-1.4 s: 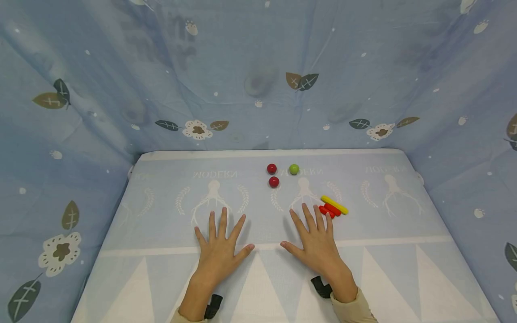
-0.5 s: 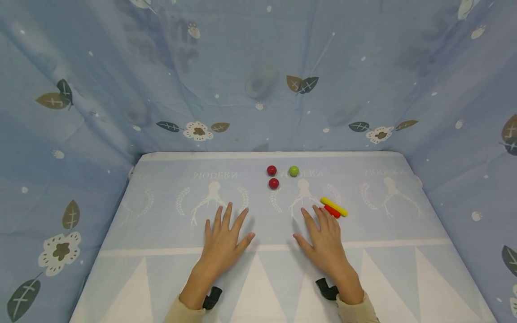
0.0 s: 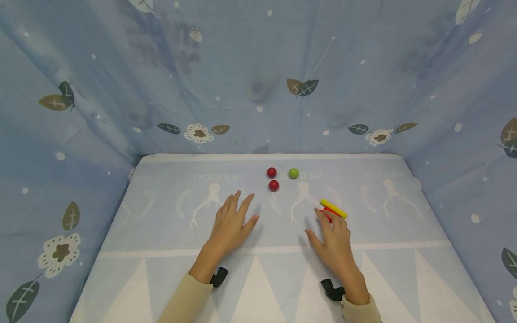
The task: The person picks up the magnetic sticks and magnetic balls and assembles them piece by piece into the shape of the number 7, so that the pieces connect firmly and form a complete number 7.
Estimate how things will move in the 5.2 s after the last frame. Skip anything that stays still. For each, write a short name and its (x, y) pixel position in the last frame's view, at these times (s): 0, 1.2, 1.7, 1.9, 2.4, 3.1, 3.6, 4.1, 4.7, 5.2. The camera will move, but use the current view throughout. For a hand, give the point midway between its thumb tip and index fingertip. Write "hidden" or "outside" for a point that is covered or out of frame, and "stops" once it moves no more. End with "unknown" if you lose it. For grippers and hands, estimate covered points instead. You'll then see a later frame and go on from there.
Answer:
red magnetic ball: (274, 186) (274, 186) (274, 185) (273, 185) (273, 185) (257, 195) (238, 209) (234, 211) stops
short red magnetic stick: hidden (324, 216) (324, 217) (324, 216) (323, 218) (303, 209) (278, 208) (265, 207) (253, 209) (249, 209)
left hand: (253, 206) (271, 183) (272, 184) (273, 184) (272, 186) (258, 195) (238, 209) (234, 211) stops
right hand: (309, 222) (327, 218) (325, 219) (325, 220) (324, 221) (304, 213) (278, 210) (265, 209) (252, 210) (249, 211)

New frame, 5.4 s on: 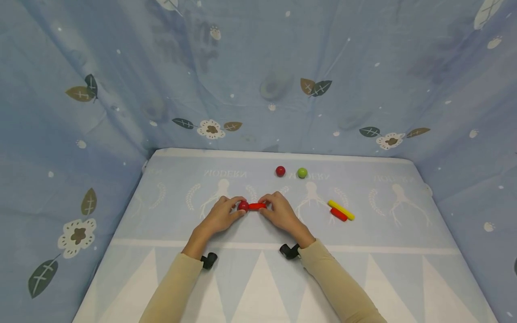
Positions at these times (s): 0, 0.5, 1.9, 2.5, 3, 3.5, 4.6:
green magnetic ball: (302, 172) (302, 172) (302, 172) (302, 171) (292, 184) (280, 201) (272, 208)
right hand: (257, 208) (266, 197) (301, 171) (300, 171) (290, 184) (277, 201) (268, 208)

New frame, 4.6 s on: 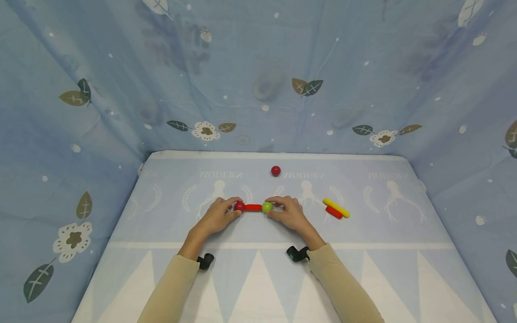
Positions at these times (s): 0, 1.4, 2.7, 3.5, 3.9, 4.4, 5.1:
short red magnetic stick: (334, 213) hidden (332, 215) (319, 213) (301, 214) (279, 219) (247, 237)
right hand: (263, 208) (305, 208) (334, 219) (320, 217) (303, 218) (281, 223) (248, 240)

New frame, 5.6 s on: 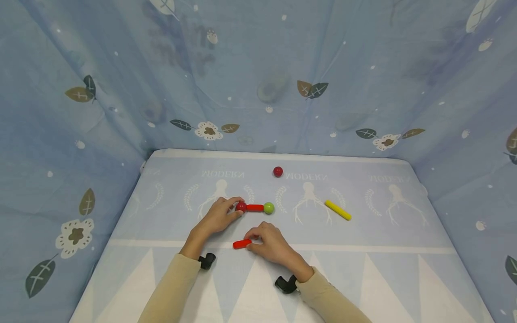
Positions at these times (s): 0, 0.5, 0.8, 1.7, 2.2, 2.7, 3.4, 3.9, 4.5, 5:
long yellow magnetic stick: (338, 210) (338, 210) (338, 210) (338, 210) (333, 207) (334, 207) (334, 207) (327, 209) (304, 214) (288, 218)
right hand: (243, 246) (244, 245) (250, 240) (303, 214) (329, 205) (331, 205) (332, 205) (324, 203) (302, 208) (287, 212)

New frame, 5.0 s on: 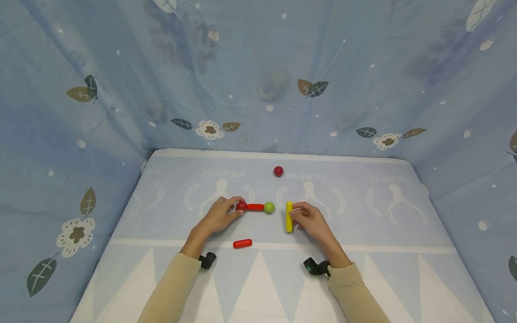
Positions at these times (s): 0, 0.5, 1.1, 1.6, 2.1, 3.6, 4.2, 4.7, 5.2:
short red magnetic stick: (242, 243) (242, 243) (242, 243) (242, 243) (242, 243) (243, 244) (245, 243) (251, 245) (253, 246)
long yellow magnetic stick: (289, 217) (274, 223) (264, 228) stops
left hand: (241, 208) (241, 208) (242, 208) (242, 207) (237, 203) (244, 245) (246, 246) (250, 249) (251, 250)
right hand: (288, 211) (275, 218) (265, 223) stops

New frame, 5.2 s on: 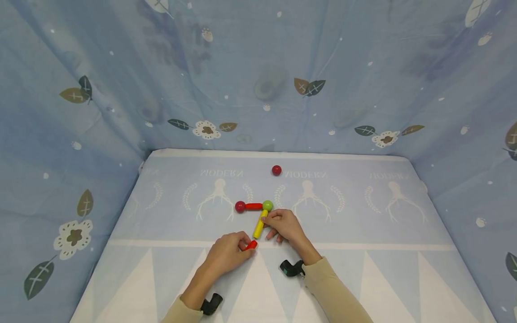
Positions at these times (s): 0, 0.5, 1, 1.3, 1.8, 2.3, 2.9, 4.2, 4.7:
short red magnetic stick: (251, 246) (241, 249) (241, 248) (242, 245) (252, 247) stops
left hand: (249, 250) (239, 249) (239, 238) (239, 238) (248, 236) (250, 237) (246, 219) (275, 171) (274, 172)

